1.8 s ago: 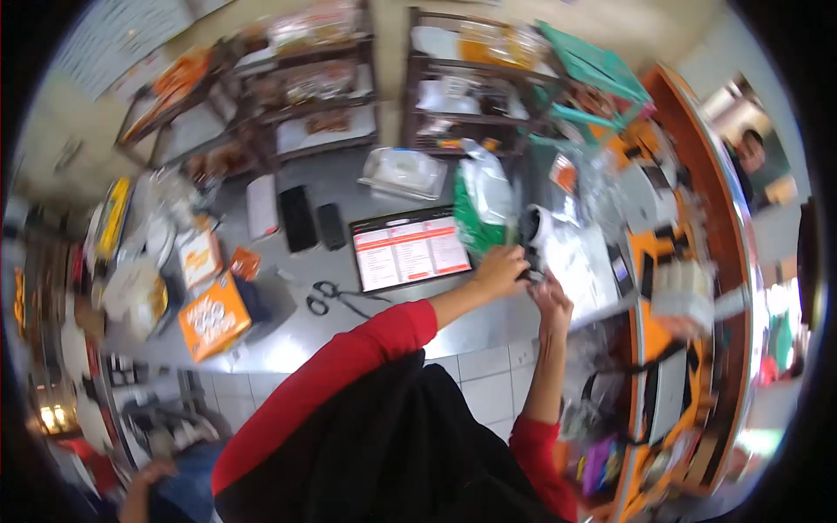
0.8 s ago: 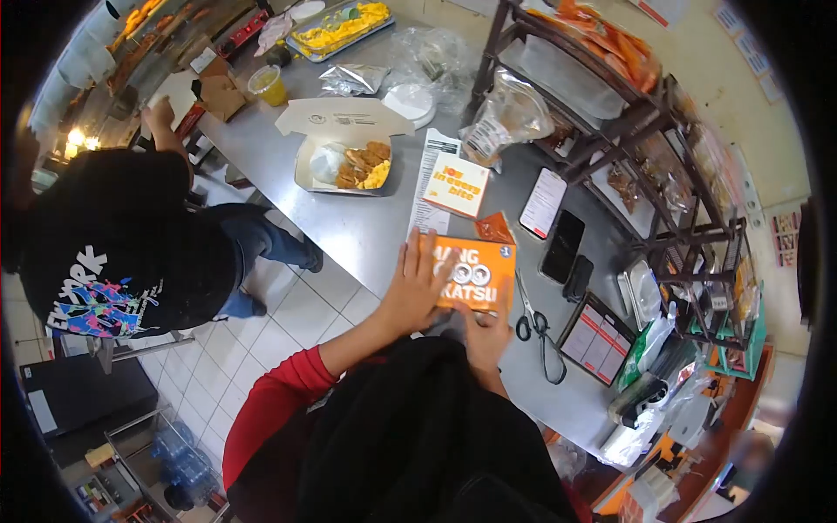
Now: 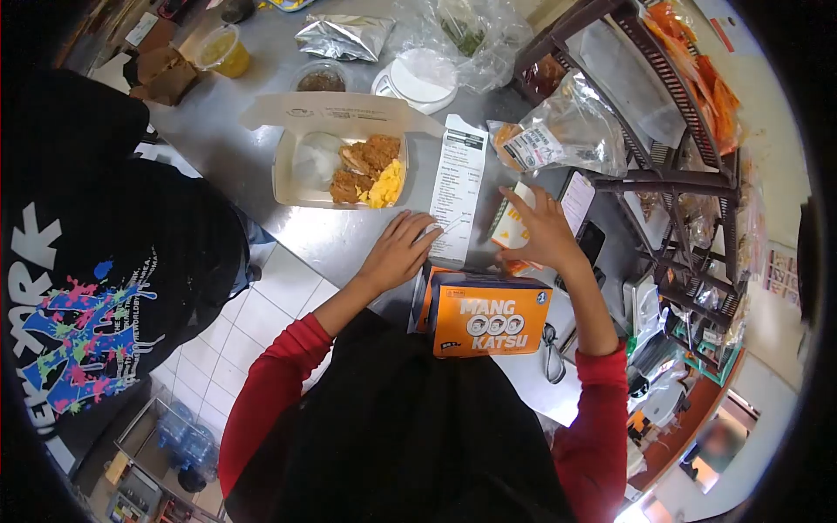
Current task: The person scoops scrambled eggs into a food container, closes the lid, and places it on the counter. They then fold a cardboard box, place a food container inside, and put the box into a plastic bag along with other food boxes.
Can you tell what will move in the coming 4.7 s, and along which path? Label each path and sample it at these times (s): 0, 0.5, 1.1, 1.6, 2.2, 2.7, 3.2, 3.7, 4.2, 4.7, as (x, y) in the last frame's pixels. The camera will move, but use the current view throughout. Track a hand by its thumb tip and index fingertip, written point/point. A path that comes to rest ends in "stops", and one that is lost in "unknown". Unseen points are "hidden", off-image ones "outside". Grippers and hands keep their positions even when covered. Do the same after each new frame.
orange Mang Katsu box: (489, 318) (489, 318) (487, 321) (475, 330) (491, 349) (511, 355) (530, 369) stops
orange Mang Katsu box: (421, 299) (421, 299) (424, 316) (433, 306) (443, 311) (456, 316) (465, 311) stops
small white 'joy in every bite' box: (515, 220) (531, 225) stops
left hand: (424, 251)/(438, 232) (427, 247)/(439, 229) (434, 359)/(442, 254) (439, 333)/(442, 273) (422, 311)/(432, 247) (403, 308)/(414, 244) (391, 296)/(412, 232) (382, 302)/(407, 238) (348, 249)/(348, 221) (286, 156)/(285, 148)
right hand: (507, 249)/(504, 193) (466, 182)/(464, 179) (516, 338)/(523, 255) (487, 371)/(486, 302) (445, 338)/(456, 325) (460, 329)/(464, 322) (402, 279)/(401, 272) (407, 280)/(405, 271) (463, 19)/(472, 19) outside

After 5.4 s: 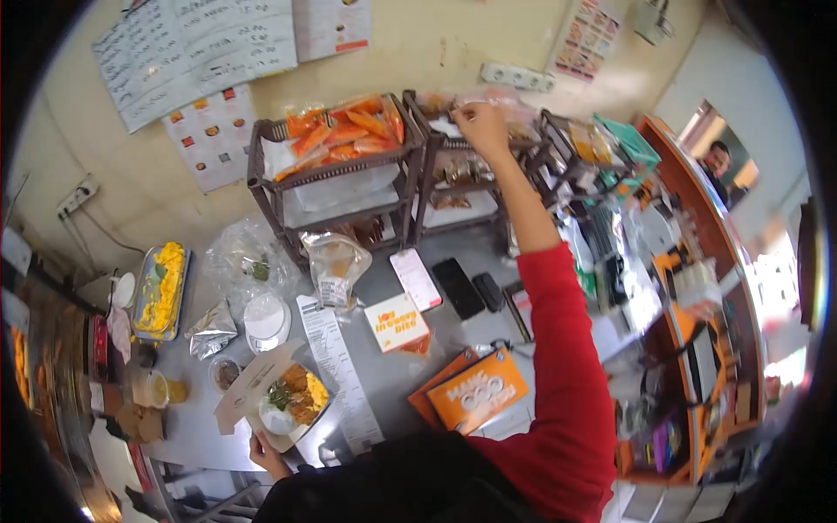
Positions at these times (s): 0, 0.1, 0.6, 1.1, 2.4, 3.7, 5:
orange Mang Katsu box with rice, chicken and egg: (284, 400) (286, 400) (284, 402) (287, 402) (282, 412) (312, 421) (320, 416)
brown sauce packet: hidden hidden (440, 116) (460, 110) (285, 407) hidden hidden
left hand: (257, 431)/(264, 431) (260, 435)/(266, 430) (262, 437)/(268, 431) (264, 435)/(259, 428) (220, 413)/(227, 396) (292, 449)/(276, 427) (347, 434)/(301, 409)
right hand: (451, 113)/(462, 112) (432, 108)/(449, 106) (442, 93)/(452, 94) (459, 92)/(457, 98) (282, 368)/(286, 373) (333, 412)/(314, 381) (317, 384)/(317, 367)

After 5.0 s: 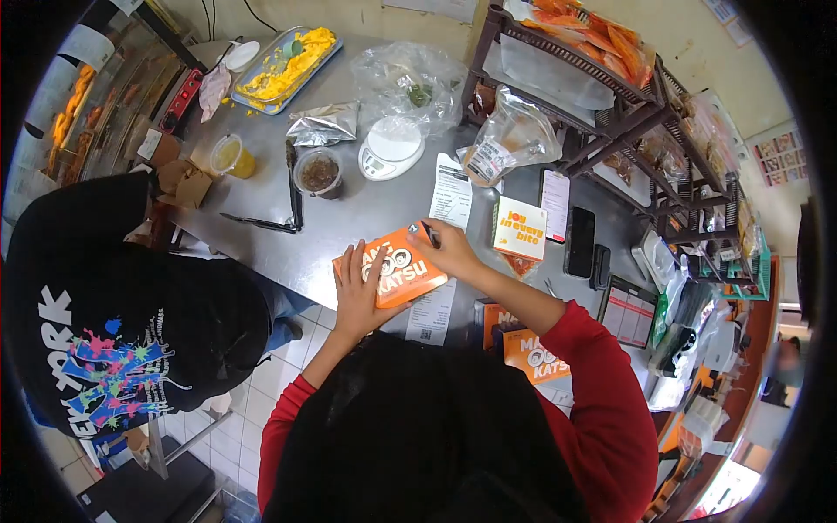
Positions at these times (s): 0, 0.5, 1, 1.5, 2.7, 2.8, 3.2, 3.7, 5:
orange Mang Katsu box with rice, chicken and egg: (391, 268) (401, 261) (394, 266) (398, 273) (561, 343) (548, 342) (555, 349) (554, 357) (544, 343)
small metal stapler: (426, 234) (422, 225) (424, 229) (426, 233) (628, 361) (599, 359) hidden hidden hidden
left hand: (409, 302)/(383, 250) (405, 295)/(382, 244) (371, 275)/(358, 238) (364, 282)/(345, 260) (515, 345)/(514, 327) (514, 349)/(513, 326) (506, 366)/(546, 343) (535, 369)/(544, 337) (523, 380)/(552, 357)
right hand: (415, 235)/(423, 219) (435, 254)/(420, 223) (435, 224)/(422, 211) (433, 272)/(425, 234) (622, 352)/(625, 362) (598, 355)/(601, 358) (620, 351)/(626, 328) (613, 351)/(616, 329) (574, 393)/(578, 377)

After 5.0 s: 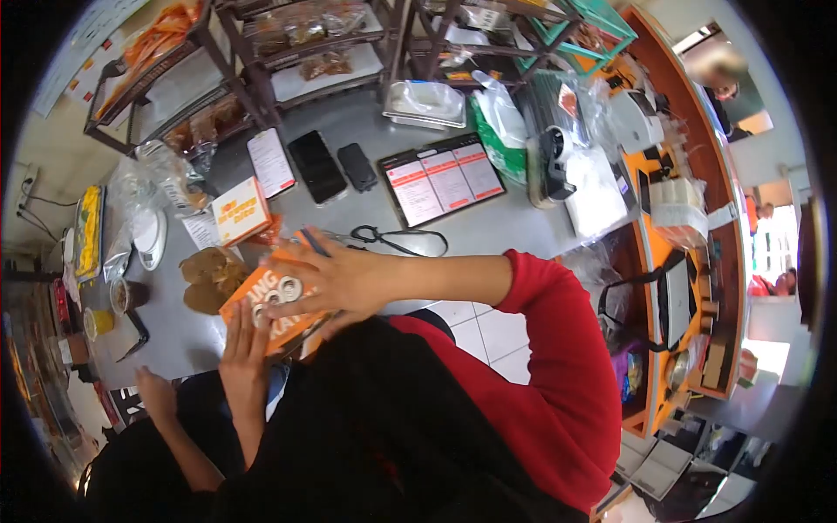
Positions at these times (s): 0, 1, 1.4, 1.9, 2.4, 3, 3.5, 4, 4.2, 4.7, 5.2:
orange Mang Katsu box with rice, chicken and egg: (279, 298) (282, 297) (282, 297) (296, 286) (288, 300) (341, 264) (339, 263) (331, 272) stops
brown kraft food box: (213, 280) (213, 280) (213, 280) (213, 280) (213, 280) (213, 280) (211, 276) (263, 331) (497, 267) (496, 249) (514, 261)
left hand: (267, 349)/(267, 311) (565, 203)/(563, 180) (561, 202)/(555, 183) (314, 334)/(255, 296) (312, 334)/(251, 310) (274, 315)/(275, 294) (206, 300)/(205, 298) (216, 387)/(203, 363) (472, 347)/(417, 310) (491, 259)/(468, 246) (499, 267)/(477, 262)
right hand: (323, 330)/(275, 319) (573, 171)/(562, 178) (575, 218)/(584, 218) (364, 312)/(353, 307) (353, 298)/(296, 256) (388, 227)/(362, 235) (421, 212)/(385, 218) (369, 349)/(359, 267) (559, 287)/(500, 235) (515, 246)/(500, 222) (553, 273)/(536, 246)

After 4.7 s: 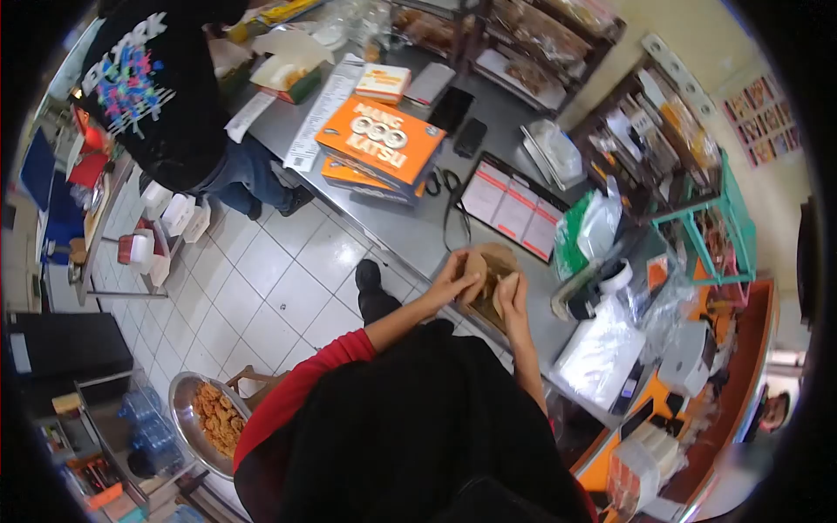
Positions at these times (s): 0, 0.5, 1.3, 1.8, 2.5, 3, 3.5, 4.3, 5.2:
brown kraft food box: (489, 280) (487, 298) (484, 305) (470, 315) (471, 317) (469, 308) (479, 294) (477, 296) (490, 280)
left hand: (477, 274)/(474, 251) (475, 286)/(466, 266) (489, 312)/(509, 282) (479, 317)/(479, 308) (483, 315)/(482, 305) (486, 306)/(483, 299) (484, 293)/(481, 288) (486, 303)/(503, 265) (370, 192)/(297, 153)
right hand: (502, 285)/(513, 265) (505, 335)/(517, 305) (496, 309)/(507, 286) (485, 317)/(491, 308) (491, 308)/(493, 303) (493, 296)/(499, 289) (480, 303)/(485, 303) (488, 305)/(496, 297) (473, 292)/(507, 244)

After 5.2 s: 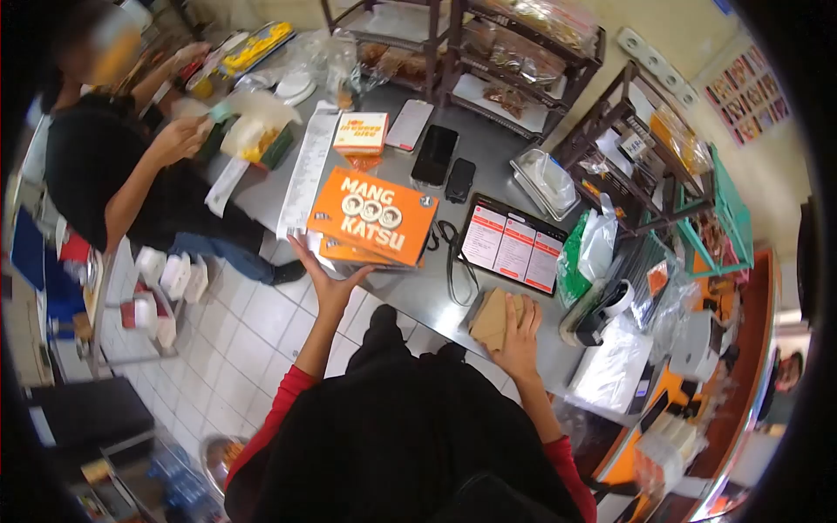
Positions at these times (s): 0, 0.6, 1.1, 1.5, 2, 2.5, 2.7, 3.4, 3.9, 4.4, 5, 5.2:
brown kraft food box: (498, 320) (487, 302) stops
clear plastic carrier bag: hidden hidden hidden hidden hidden (563, 450) (582, 442) (548, 442) (516, 487) (509, 472) (515, 472) (558, 462)
left hand: (372, 268)/(290, 239) (471, 387)/(495, 369) (461, 430)/(467, 426) (491, 399)/(493, 393) (499, 396)/(502, 389) (500, 404)/(502, 395) (502, 412)/(504, 401) (517, 464)/(528, 447) (522, 480)/(520, 476) (459, 472)/(456, 458) (471, 477)/(458, 469) (476, 484)/(471, 483)
right hand: (484, 342)/(512, 296) (521, 376)/(535, 341) (540, 431)/(540, 428) (555, 405)/(556, 405) (582, 434)/(583, 435) (584, 436)/(587, 435) (570, 429)/(581, 425) (559, 459)/(554, 461) (503, 489)/(512, 485) (554, 475)/(563, 464) (592, 454)/(602, 443) (623, 445)/(628, 431)

